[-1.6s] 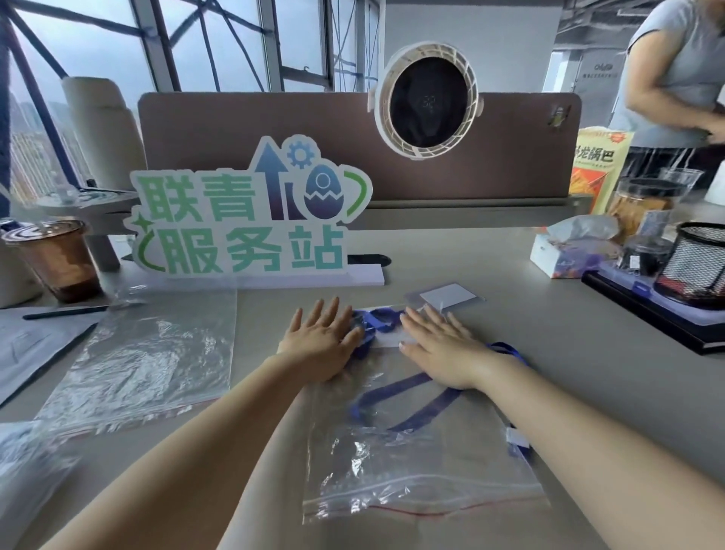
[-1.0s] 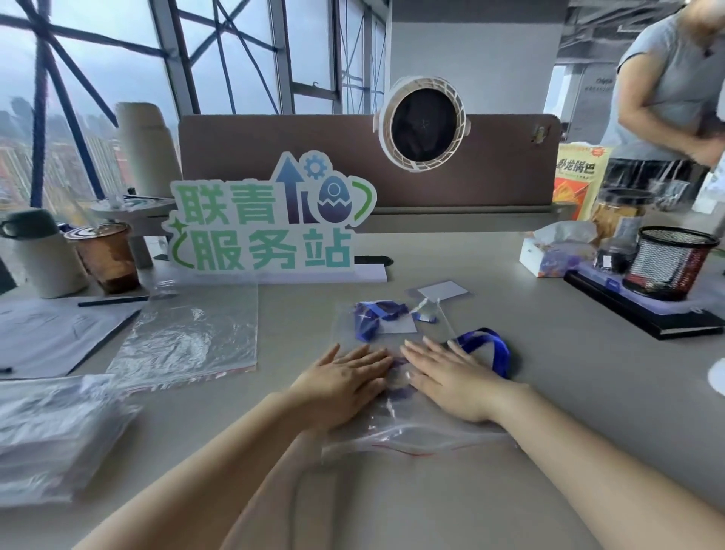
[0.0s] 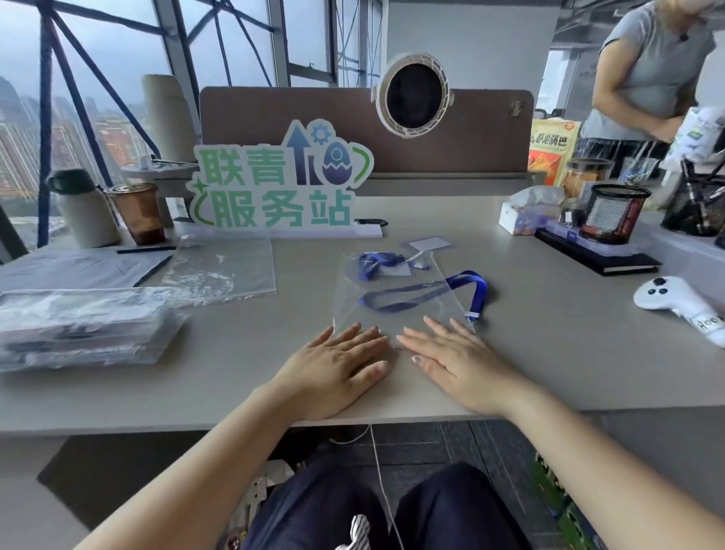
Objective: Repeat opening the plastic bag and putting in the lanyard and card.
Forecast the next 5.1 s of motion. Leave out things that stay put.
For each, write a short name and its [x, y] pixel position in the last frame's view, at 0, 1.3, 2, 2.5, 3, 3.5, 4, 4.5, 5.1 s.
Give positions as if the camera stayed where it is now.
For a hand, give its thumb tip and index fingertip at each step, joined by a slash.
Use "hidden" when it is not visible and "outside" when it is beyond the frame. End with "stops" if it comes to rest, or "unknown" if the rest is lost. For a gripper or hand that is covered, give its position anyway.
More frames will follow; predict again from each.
clear zip bag packed with lanyard and card: [399, 304] [402, 298] [397, 297] [394, 297] [396, 299] [400, 289] [400, 298] [403, 300] [393, 285]
left hand: [384, 365]/[392, 334] [345, 355]/[346, 346] [345, 360]/[347, 342] [349, 362]/[349, 342] [353, 357]/[346, 347] [343, 314]/[347, 311] [354, 269]/[347, 262] [380, 288]/[376, 285] [347, 283]/[349, 283]
right hand: [414, 354]/[394, 330] [369, 353]/[353, 337] [405, 352]/[388, 337] [467, 350]/[452, 334] [472, 340]/[468, 341] [477, 290]/[475, 297] [445, 262]/[448, 267] [429, 303]/[421, 284] [442, 277]/[442, 278]

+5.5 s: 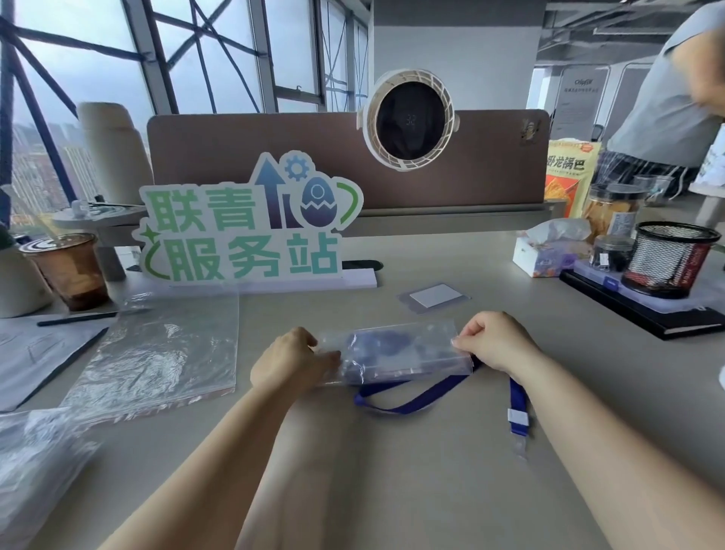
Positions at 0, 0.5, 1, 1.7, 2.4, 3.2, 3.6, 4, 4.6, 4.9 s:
clear zip bag packed with lanyard and card: [397, 352] [394, 352] [253, 335] [84, 407] [17, 416] stops
clear zip bag: [164, 349] [164, 349] [164, 349] [164, 349] [164, 349] [339, 333] [369, 329] [375, 336] [361, 335] [366, 339]
left hand: [338, 350]/[316, 346] [333, 352]/[323, 359] [96, 346]/[57, 339] outside [158, 425]/[165, 389] [357, 378]/[363, 384] [390, 381]/[392, 387] [400, 380]/[401, 391] [377, 377]/[383, 384] [296, 355]/[308, 351]
right hand: [454, 340]/[463, 341] [449, 339]/[456, 344] [277, 347]/[291, 338] [34, 395]/[73, 380] [242, 416]/[256, 383] [429, 375]/[432, 370] [408, 366]/[412, 379] [406, 374]/[407, 380] [403, 377]/[408, 389] [436, 370]/[445, 381]

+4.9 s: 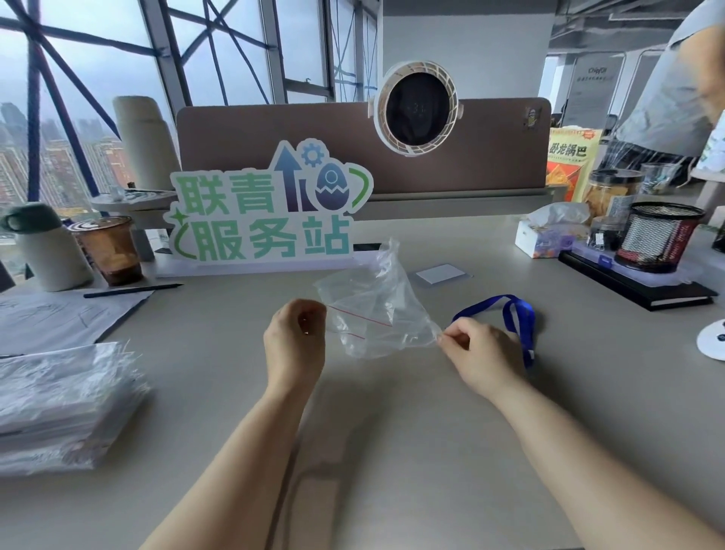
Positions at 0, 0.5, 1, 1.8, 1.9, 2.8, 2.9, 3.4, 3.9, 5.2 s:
clear zip bag: [376, 308] [324, 309] [301, 314] stops
blue lanyard: [507, 316] [485, 327] [495, 326] [503, 328] [509, 344] [451, 359] [445, 366] [454, 384] [468, 388] [440, 310]
white card in clear holder: [439, 274] [439, 274] [439, 274] [442, 317] [440, 331] [426, 322] [428, 326] [429, 333] [424, 322] [422, 317]
left hand: [315, 315]/[325, 312] [303, 300]/[308, 284] [446, 320]/[442, 302] [435, 337]/[440, 333] [433, 349]/[433, 343] [395, 309]/[399, 294] [394, 308]/[402, 292] [437, 325]/[415, 304] [408, 312]/[387, 288] [408, 310]/[387, 288]
right hand: [439, 330]/[447, 340] [459, 326]/[455, 323] [504, 340]/[506, 326] [539, 354]/[519, 342] [531, 359]/[521, 350] [476, 332]/[465, 324] [480, 339]/[459, 325] [447, 311]/[456, 314] [469, 297]/[466, 296] [456, 302]/[448, 304]

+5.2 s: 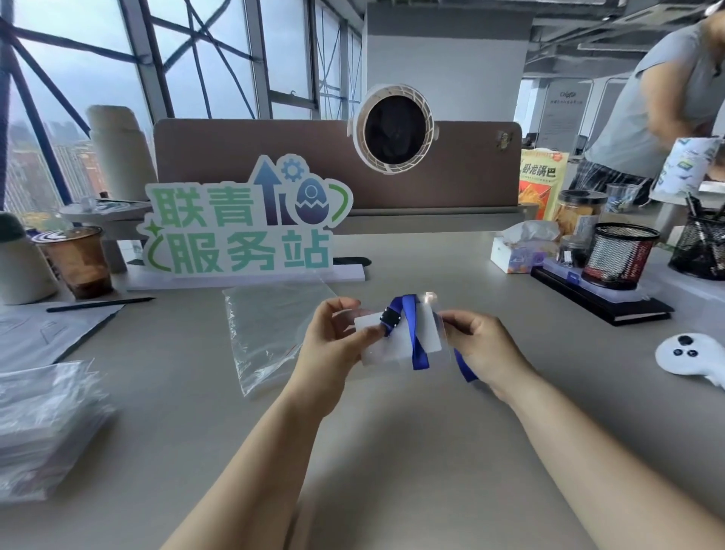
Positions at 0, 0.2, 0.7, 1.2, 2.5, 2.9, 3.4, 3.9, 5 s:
clear zip bag: [275, 331] [275, 331] [275, 331] [275, 331] [332, 322] [336, 323] [337, 327] [336, 315] [381, 280]
blue lanyard: [412, 329] [392, 319] [408, 343] [409, 352] [383, 350] [367, 343] [337, 348] [335, 345] [326, 327]
white card in clear holder: [397, 336] [380, 322] [391, 344] [388, 344] [376, 347] [369, 347] [341, 346] [337, 341] [347, 347]
left hand: [382, 329]/[362, 306] [361, 316]/[337, 299] [381, 336]/[360, 314] [391, 346]/[371, 318] [322, 351]/[328, 348] [339, 359]/[347, 356] [328, 384]/[324, 353] [286, 346]/[293, 342] [291, 156]/[302, 162]
right hand: [430, 320]/[422, 322] [419, 345]/[416, 361] [403, 346]/[423, 339] [403, 336]/[406, 321] [391, 335]/[397, 337] [388, 339]/[379, 332] [404, 351]/[399, 347] [404, 331]/[397, 333] [441, 152]/[444, 154]

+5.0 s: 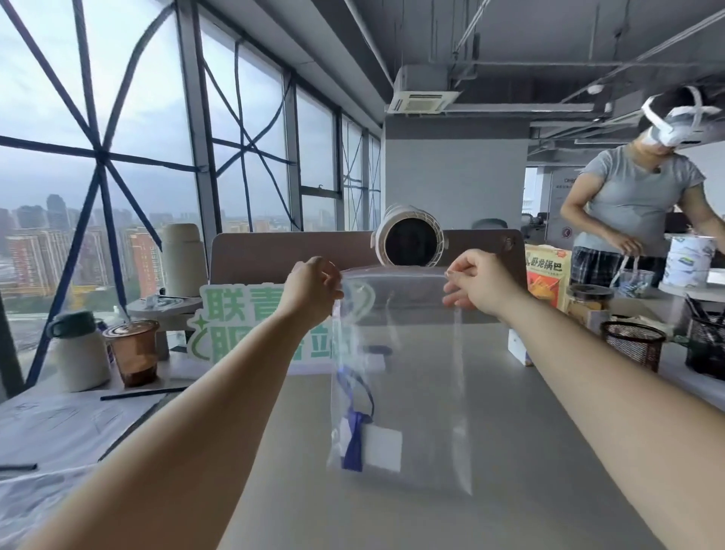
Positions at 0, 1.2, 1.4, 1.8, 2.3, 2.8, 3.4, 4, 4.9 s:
clear zip bag: [402, 374] [403, 457] [402, 452] [405, 451] [408, 461] [412, 462] [412, 465] [408, 450] [417, 489]
blue lanyard: [353, 425] [363, 417] [363, 415] [367, 400] [371, 404] [379, 423] [381, 423] [371, 407] [382, 443]
white card in clear holder: [373, 446] [380, 410] [381, 407] [387, 409] [392, 409] hidden hidden [383, 406] [397, 436]
left hand: [329, 276]/[338, 280] [383, 489]/[383, 443] [385, 488]/[381, 449] [394, 434]/[388, 399] [393, 411]/[385, 387] [388, 397]/[383, 377] [381, 403]/[381, 386] [387, 434]/[390, 421] outside/[366, 528]
right hand: [450, 272]/[453, 276] [428, 467]/[438, 426] [419, 479]/[430, 438] [412, 423]/[422, 393] [404, 414]/[410, 388] [399, 400]/[402, 379] [400, 407]/[398, 388] [435, 431]/[418, 411] [454, 548]/[435, 504]

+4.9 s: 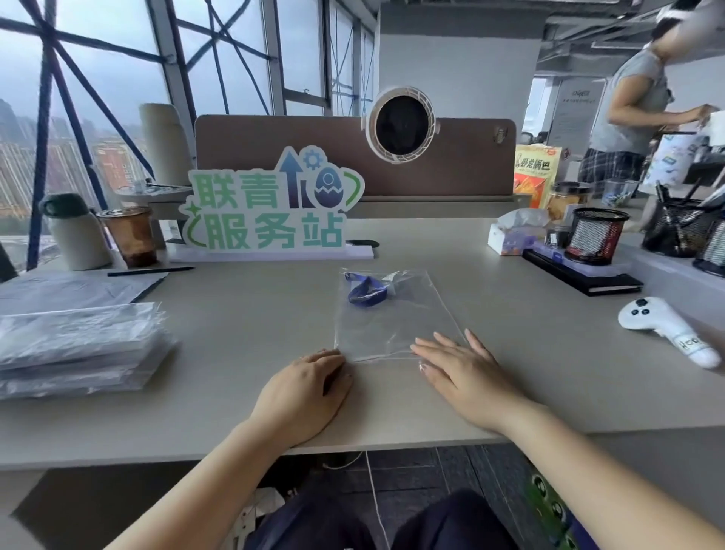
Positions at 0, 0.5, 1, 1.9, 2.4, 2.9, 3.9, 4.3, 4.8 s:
white card in clear holder: [379, 285] [375, 283] [374, 283] [380, 284] [381, 285] [381, 286] [381, 292] [375, 305] [375, 302]
left hand: [350, 369]/[352, 354] [351, 370]/[353, 353] [350, 369]/[352, 353] [349, 371]/[347, 359] [347, 371]/[347, 360] [354, 370]/[350, 348] [338, 331]/[343, 332] [351, 319]/[337, 303] [364, 344]/[355, 321]
right hand: [422, 361]/[409, 337] [363, 373]/[347, 351] [359, 373]/[348, 351] [448, 362]/[435, 348] [471, 361]/[462, 347] [470, 370]/[460, 356] [450, 345]/[450, 344] [437, 324]/[453, 307] [437, 345]/[429, 323]

